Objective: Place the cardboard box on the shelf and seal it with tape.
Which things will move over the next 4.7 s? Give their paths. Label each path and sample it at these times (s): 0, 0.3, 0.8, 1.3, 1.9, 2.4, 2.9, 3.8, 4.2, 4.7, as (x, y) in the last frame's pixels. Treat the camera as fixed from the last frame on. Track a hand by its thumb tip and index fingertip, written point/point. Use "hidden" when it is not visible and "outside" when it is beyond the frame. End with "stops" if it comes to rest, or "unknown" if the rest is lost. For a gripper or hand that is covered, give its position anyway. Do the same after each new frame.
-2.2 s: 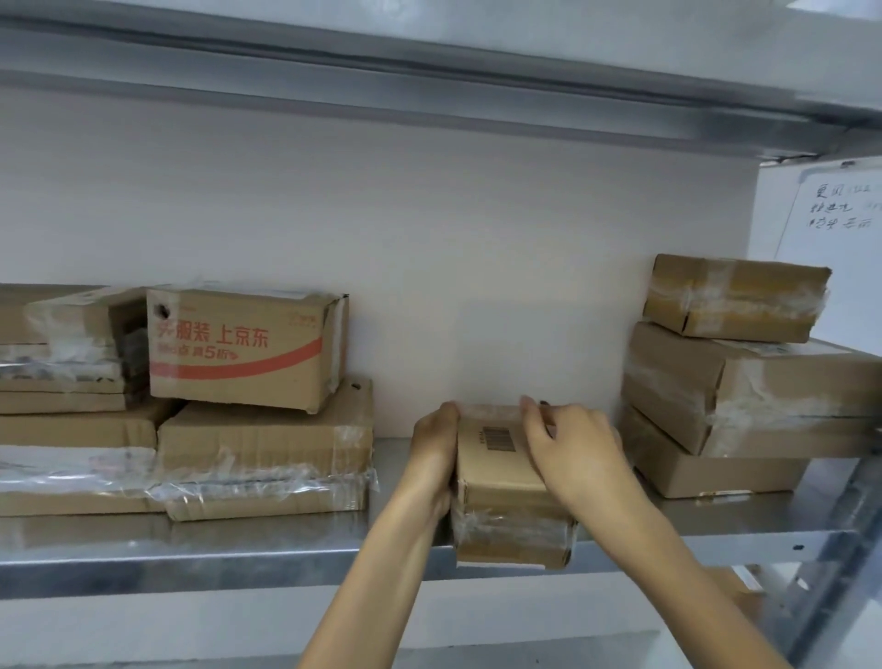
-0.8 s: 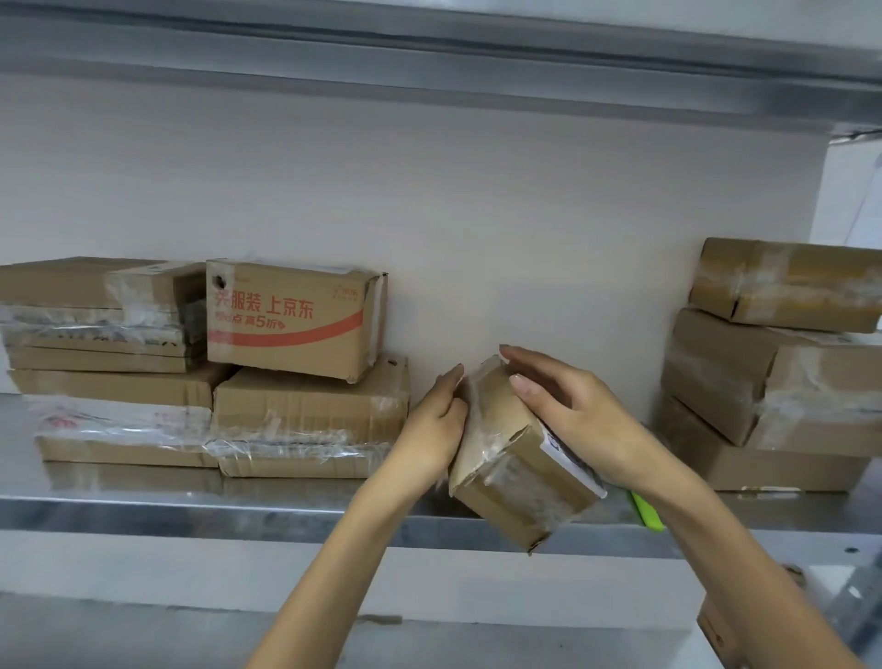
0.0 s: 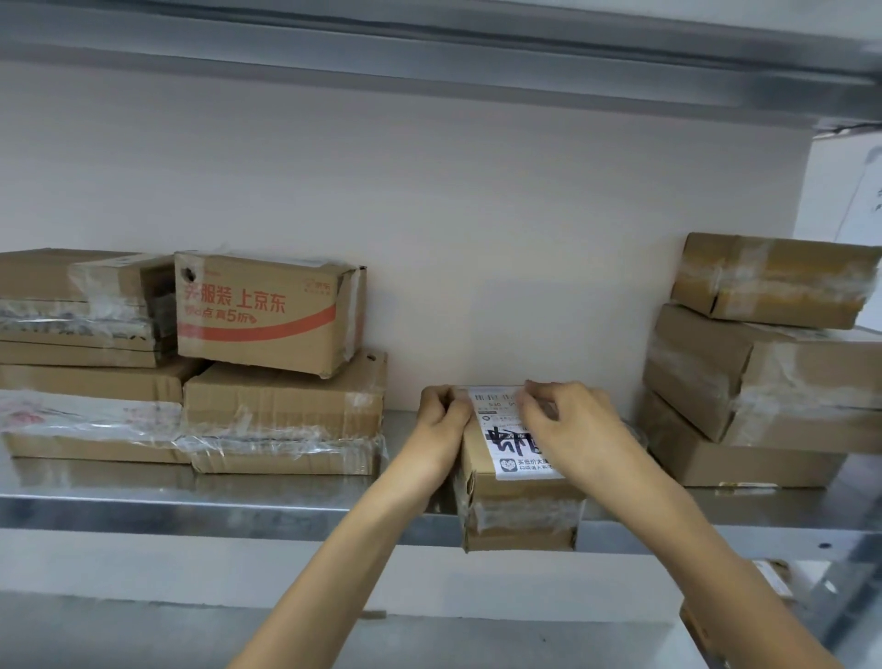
small cardboard box with handwritten label: (517, 466) (507, 455) (500, 473) outside outside (305, 640) (299, 617) (278, 635) stops
cardboard box with red print: (267, 312) (267, 312) (267, 312) (267, 312) (267, 312) (267, 312) (267, 312) (267, 312) (283, 315) (329, 299)
left hand: (469, 394)/(467, 393) (448, 394)/(465, 399) (430, 418)/(432, 410) (427, 568)/(422, 541) outside (262, 664)/(255, 657) outside/(246, 639) (310, 397)/(341, 392) (214, 318)/(230, 250) (245, 294)/(260, 225)
right hand: (520, 389)/(519, 401) (531, 392)/(501, 381) (510, 422)/(491, 361) (531, 625)/(492, 482) outside (340, 661)/(357, 610) (312, 659)/(345, 594) (427, 406)/(373, 406) (351, 339)/(356, 279) (393, 329)/(385, 264)

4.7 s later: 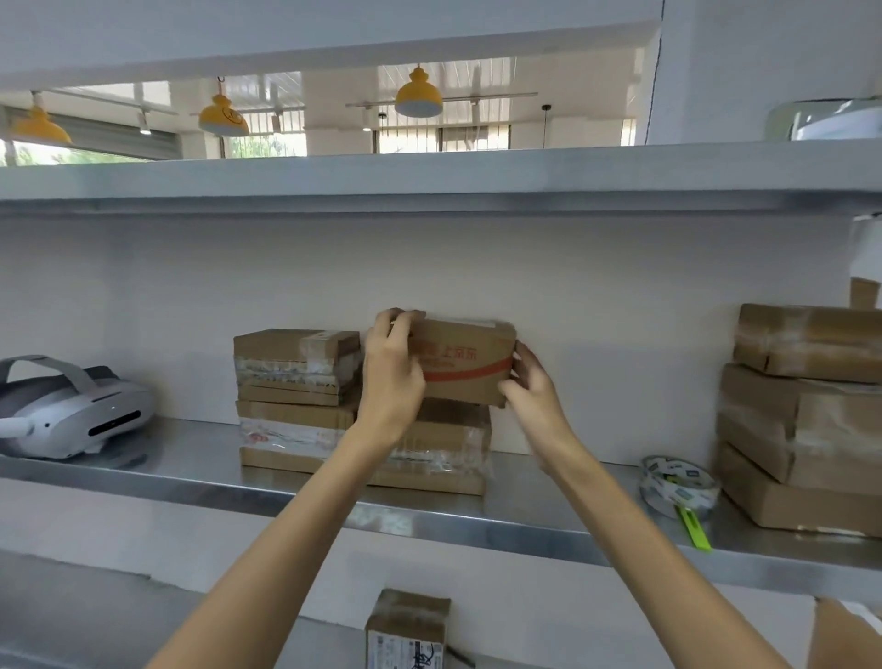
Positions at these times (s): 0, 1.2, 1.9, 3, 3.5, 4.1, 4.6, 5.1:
cardboard box with red print: (455, 360) (584, 449) (578, 464) (564, 454) (570, 453) (568, 443) stops
roll of clear tape: (678, 484) (678, 484) hidden (653, 492) (658, 486) (701, 478) (624, 500) (581, 529)
left hand: (407, 357)/(419, 314) (522, 497)/(518, 468) (527, 433)/(520, 400) (536, 488)/(533, 437) (542, 488)/(552, 449) (601, 488)/(595, 453) (602, 453)/(606, 460) (552, 426)/(558, 441)
right hand: (501, 380)/(495, 337) (638, 492)/(662, 465) (656, 475)/(658, 441) (650, 489)/(626, 461) (654, 488)/(646, 493) (676, 457)/(682, 464) (610, 472)/(619, 454) (568, 500)/(577, 455)

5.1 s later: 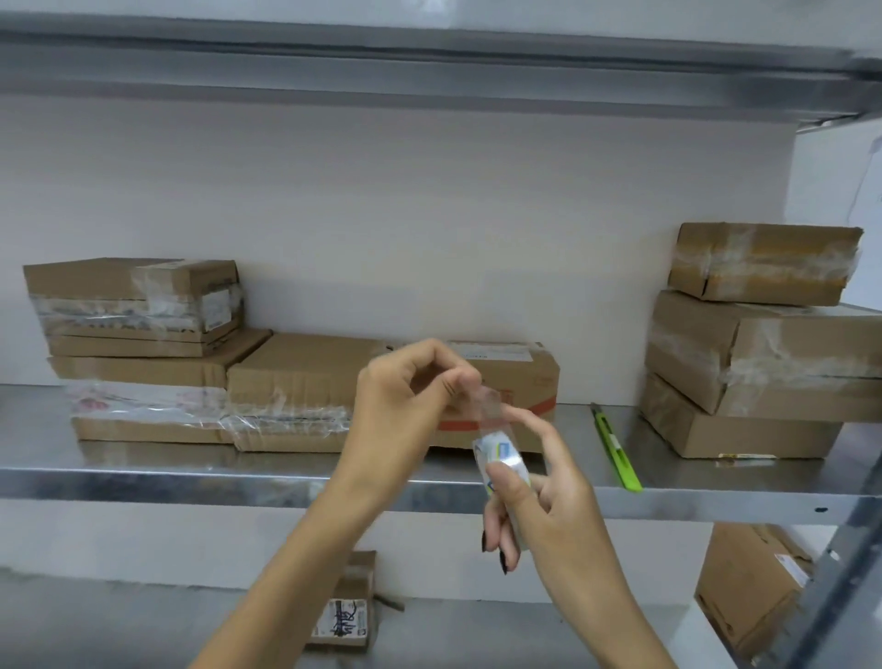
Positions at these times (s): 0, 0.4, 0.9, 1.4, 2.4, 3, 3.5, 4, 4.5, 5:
roll of clear tape: (504, 483) (458, 510) (434, 492) (429, 483) (429, 494) (491, 517) (483, 521) (485, 525) (540, 501) (623, 358)
left hand: (469, 369)/(475, 388) (428, 302)/(433, 318) (426, 304)/(430, 316) (429, 320)/(433, 326) (442, 341)/(451, 339) (449, 356)/(449, 343) (431, 344)/(447, 340) (454, 433)/(487, 363) (456, 417)/(506, 351) (513, 405)/(477, 332)
right hand: (486, 460)/(500, 403) (456, 462)/(456, 456) (423, 467)/(437, 421) (419, 459)/(436, 411) (417, 462)/(438, 409) (489, 466)/(487, 449) (482, 468)/(478, 448) (485, 477)/(483, 453) (522, 459)/(521, 425) (546, 350)/(525, 327)

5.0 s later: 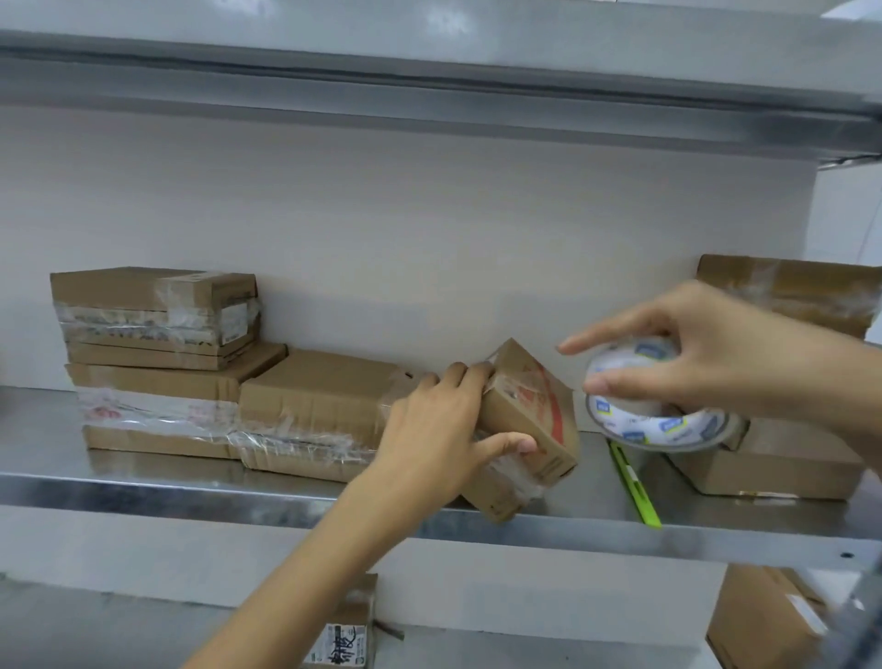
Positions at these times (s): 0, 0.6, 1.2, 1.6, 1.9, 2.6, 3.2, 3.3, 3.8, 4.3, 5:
cardboard box with red print: (514, 428) (528, 428) (528, 423) (537, 427) (536, 434) (568, 448) (553, 437) (555, 437) (549, 434) (549, 431) (561, 425)
roll of clear tape: (659, 396) (630, 351) (633, 408) (643, 424) (637, 427) (548, 377) (656, 382) (669, 396) (677, 414) (673, 434) (658, 391)
left hand: (535, 434)/(498, 357) (562, 436)/(497, 379) (558, 441)/(500, 392) (554, 437)/(561, 410) (600, 448)/(560, 390) (569, 443)/(528, 383) (557, 448)/(516, 405) (558, 450)/(519, 405) (556, 449)/(514, 408) (554, 449)/(510, 413) (577, 432)/(538, 373)
right hand: (577, 383)/(554, 358) (557, 341)/(575, 350) (578, 399)/(594, 397) (577, 403)/(597, 412) (613, 360)/(608, 394) (517, 323)/(512, 342) (592, 362)/(643, 356) (602, 379)/(657, 374) (616, 364)/(683, 394) (619, 412)/(680, 413) (628, 340)/(621, 362)

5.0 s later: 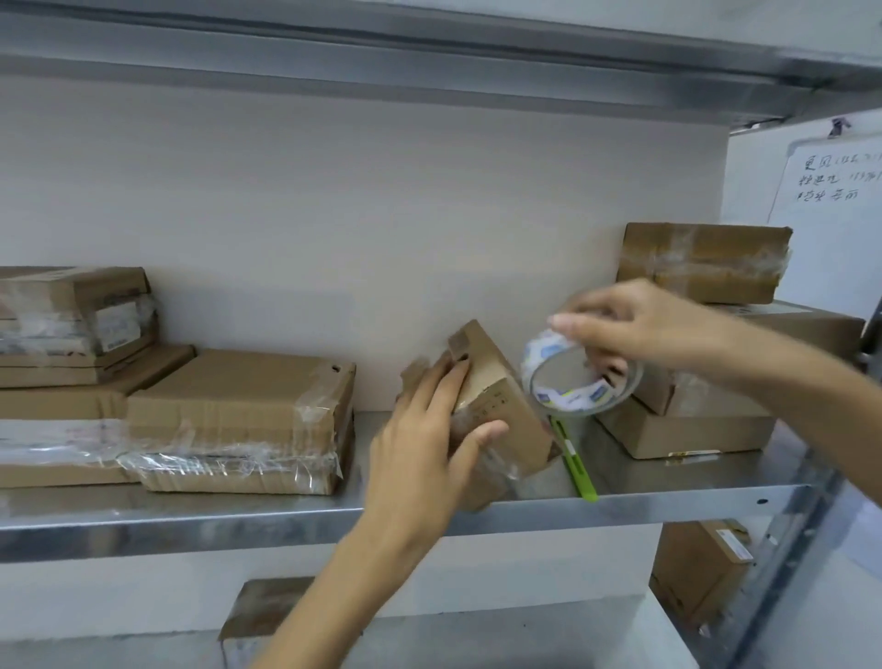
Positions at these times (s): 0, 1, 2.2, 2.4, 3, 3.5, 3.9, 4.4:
cardboard box with red print: (482, 415) (459, 428) (493, 439) (489, 438) (481, 432) (481, 435) (482, 434) (486, 423)
roll of clear tape: (582, 368) (584, 390) (487, 363) (467, 367) (595, 392) (593, 423) (594, 427) (533, 334)
left hand: (505, 417)/(467, 357) (476, 409)/(448, 386) (481, 441)/(432, 377) (491, 427)/(482, 374) (473, 435)/(467, 397) (476, 433)/(467, 394) (509, 446)/(497, 386) (476, 413)/(450, 368)
right hand: (548, 317)/(546, 340) (508, 364)/(578, 376) (456, 306)/(470, 339) (414, 328)/(440, 349) (534, 365)/(560, 383) (525, 382)/(581, 395) (523, 388)/(576, 409) (561, 269)/(527, 297)

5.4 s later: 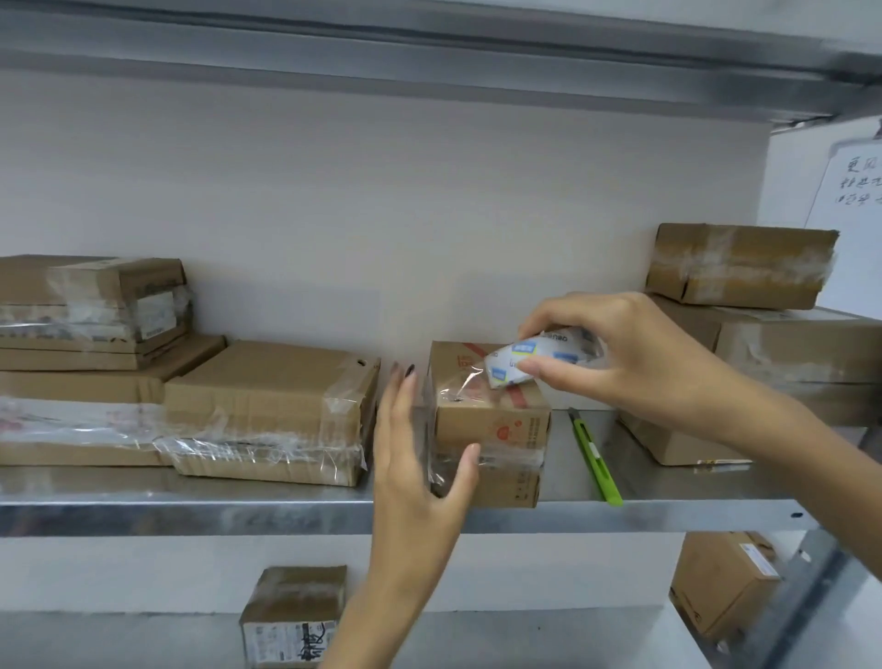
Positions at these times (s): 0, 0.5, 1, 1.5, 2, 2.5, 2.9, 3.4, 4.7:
roll of clear tape: (543, 359) (528, 374) (510, 376) stops
green utility knife: (594, 458) (594, 458) (594, 459) (632, 408) (483, 421) (467, 409) (496, 347) (533, 378) (534, 302)
left hand: (474, 435)/(415, 367) (475, 407)/(460, 359) (413, 367)/(435, 342) (424, 372)/(448, 360) (450, 375)/(451, 380) stops
right hand: (520, 362)/(522, 349) (536, 402)/(539, 385) (572, 444)/(601, 437) (639, 432)/(620, 378) (518, 438)/(472, 372) (526, 435)/(476, 368) (538, 380)/(484, 295) (472, 348)/(501, 336) (488, 298)/(507, 339)

